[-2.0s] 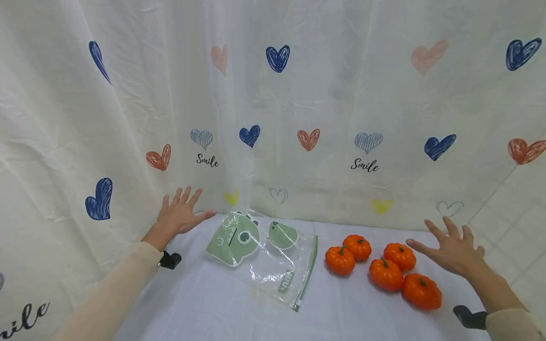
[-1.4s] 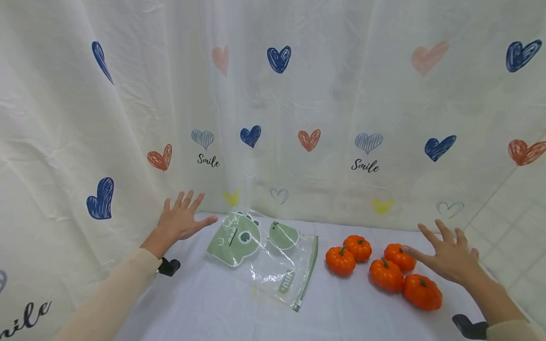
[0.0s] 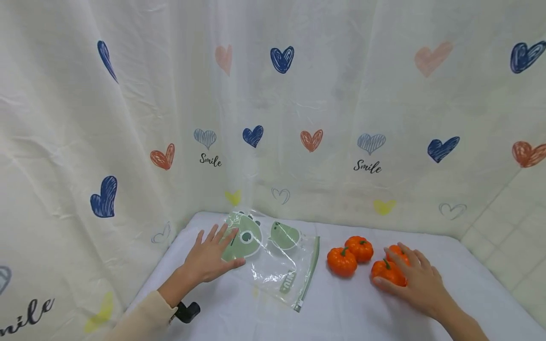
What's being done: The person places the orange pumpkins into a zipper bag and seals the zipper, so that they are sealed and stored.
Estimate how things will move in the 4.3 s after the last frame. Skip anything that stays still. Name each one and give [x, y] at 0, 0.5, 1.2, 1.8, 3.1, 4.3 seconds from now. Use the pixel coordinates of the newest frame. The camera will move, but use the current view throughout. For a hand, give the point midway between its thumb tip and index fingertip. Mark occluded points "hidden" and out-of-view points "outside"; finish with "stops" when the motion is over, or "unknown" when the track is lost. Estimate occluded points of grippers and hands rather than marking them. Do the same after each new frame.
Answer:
clear zipper bag with green cartoon print: [269, 258] [269, 258] [269, 258] [269, 258] [268, 254] [273, 246]
left hand: [246, 245] [270, 257] [292, 257] [306, 275] [302, 293] [296, 274]
right hand: [388, 266] [372, 261] [355, 253] [352, 254] [348, 261] [350, 261]

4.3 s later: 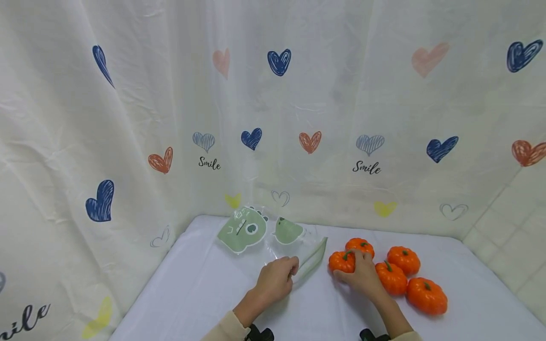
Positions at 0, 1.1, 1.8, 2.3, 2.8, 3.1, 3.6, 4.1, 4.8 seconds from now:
clear zipper bag with green cartoon print: [272, 249] [274, 245] [279, 245] [279, 244] [281, 245] stops
small orange pumpkin: [343, 263] [343, 257] [335, 256] [326, 263] [321, 268] stops
left hand: [296, 277] [300, 267] [309, 269] [309, 262] [314, 265] [316, 265] [312, 263] [310, 263] [316, 265]
right hand: [350, 263] [350, 256] [341, 255] [333, 262] [331, 266] [327, 268] stops

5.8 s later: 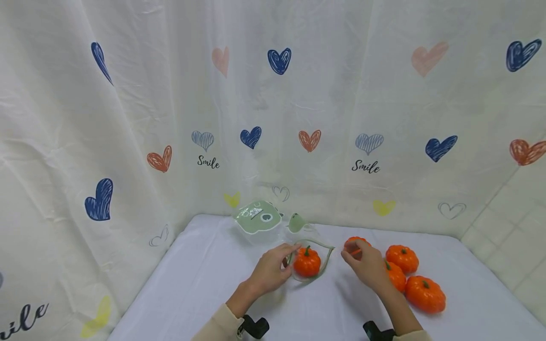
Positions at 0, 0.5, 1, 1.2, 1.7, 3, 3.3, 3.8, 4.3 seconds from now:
small orange pumpkin: [390, 278] [390, 278] [390, 278] [390, 278] [388, 277] [382, 267] [373, 265] [326, 275] [330, 275]
left hand: [303, 257] [299, 256] [296, 255] [296, 255] [295, 253] [291, 252] stops
right hand: [351, 251] [373, 245] [392, 251] [394, 255] [393, 265] [387, 262] [380, 259] [355, 267] [334, 274]

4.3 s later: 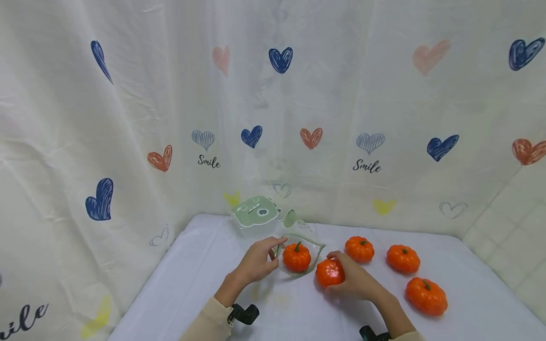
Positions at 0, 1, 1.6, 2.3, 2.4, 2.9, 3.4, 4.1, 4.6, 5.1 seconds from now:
small orange pumpkin: [296, 258] [296, 258] [296, 258] [296, 258] [296, 258] [288, 246] [282, 239] [278, 234] stops
small orange pumpkin: [331, 275] [330, 263] [323, 266] [310, 265] [309, 264] [301, 258] [294, 254] [286, 255] stops
right hand: [335, 274] [335, 262] [330, 266] [318, 265] [318, 265] [312, 259] [304, 255] [298, 259] [307, 260] [336, 243]

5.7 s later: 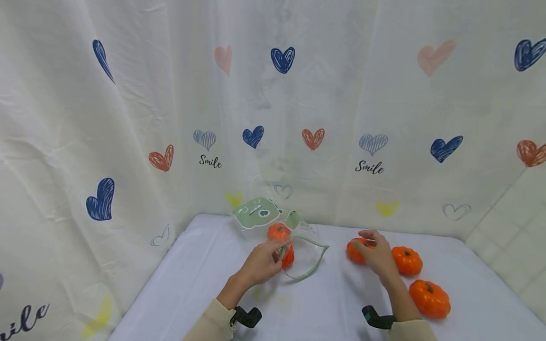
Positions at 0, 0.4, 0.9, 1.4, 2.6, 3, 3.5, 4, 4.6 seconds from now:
small orange pumpkin: [361, 251] [361, 251] [361, 251] [362, 251] [360, 254] [359, 252] [356, 248] [355, 245] [348, 242]
right hand: [364, 238] [373, 238] [375, 242] [371, 247] [371, 251] [371, 249] [368, 247] [366, 243] [358, 241]

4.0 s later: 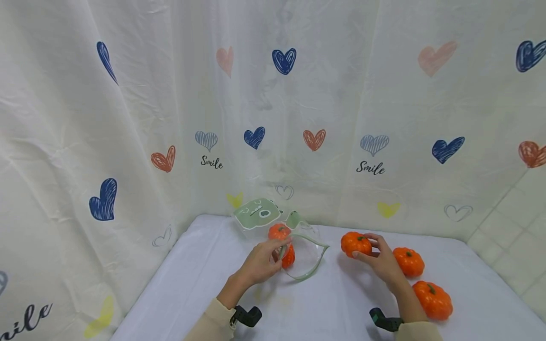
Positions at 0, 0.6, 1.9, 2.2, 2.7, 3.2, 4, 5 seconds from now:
small orange pumpkin: [356, 245] [349, 243] [326, 247] [322, 250] [315, 259] [311, 263] [310, 263] [303, 265]
right hand: [367, 244] [359, 242] [336, 244] [332, 248] [324, 256] [321, 261] [318, 262] [316, 265]

